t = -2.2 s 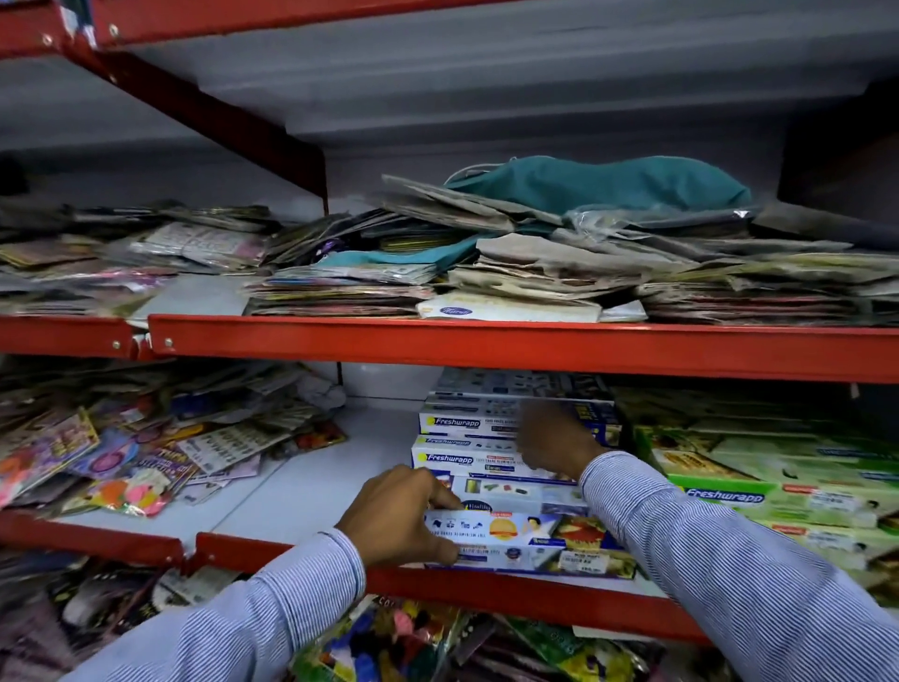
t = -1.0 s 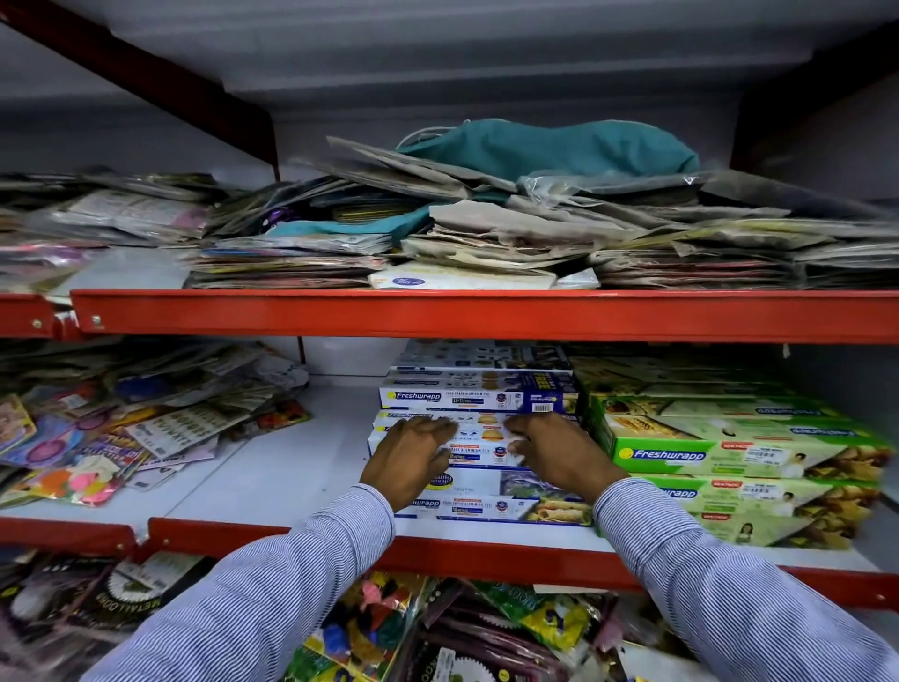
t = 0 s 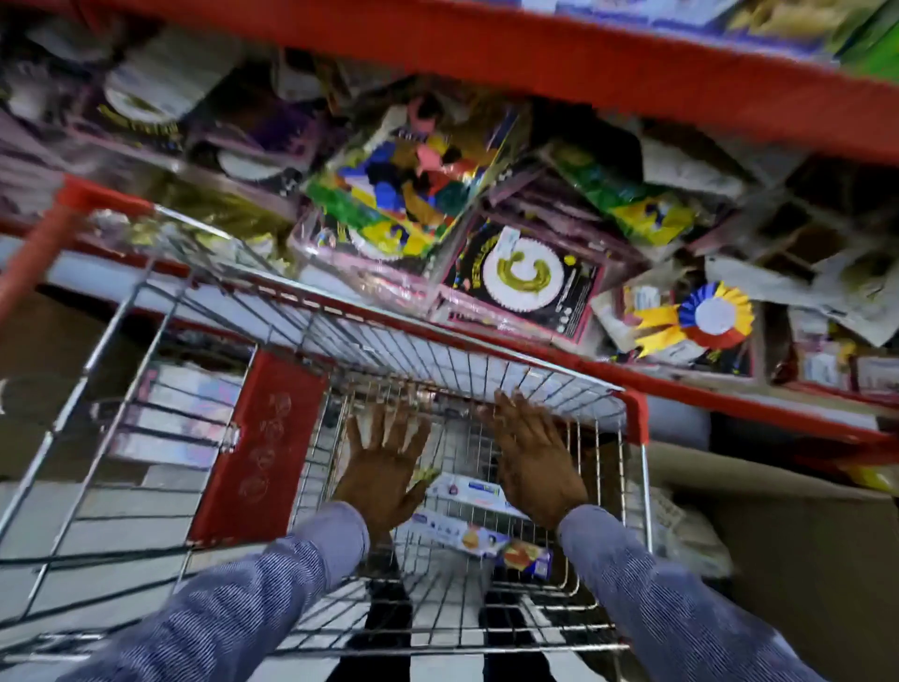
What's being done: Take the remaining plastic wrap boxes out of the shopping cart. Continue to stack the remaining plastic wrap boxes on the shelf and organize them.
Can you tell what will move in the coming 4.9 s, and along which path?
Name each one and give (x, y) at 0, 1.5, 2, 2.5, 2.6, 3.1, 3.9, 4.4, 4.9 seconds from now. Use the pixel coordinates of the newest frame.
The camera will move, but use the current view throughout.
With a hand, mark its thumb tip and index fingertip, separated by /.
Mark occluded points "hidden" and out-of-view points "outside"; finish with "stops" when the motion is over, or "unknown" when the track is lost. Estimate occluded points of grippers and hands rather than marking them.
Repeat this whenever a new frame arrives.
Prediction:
white and blue Freshwrapp box: (475, 494) (510, 86) outside outside outside outside outside stops
white and blue Freshwrapp box: (472, 539) (508, 329) outside outside outside outside outside outside outside
left hand: (431, 484)/(420, 425) (482, 372)/(457, 276) outside outside outside outside outside outside outside
right hand: (502, 454)/(483, 406) (536, 140)/(537, 86) outside outside outside outside outside outside outside

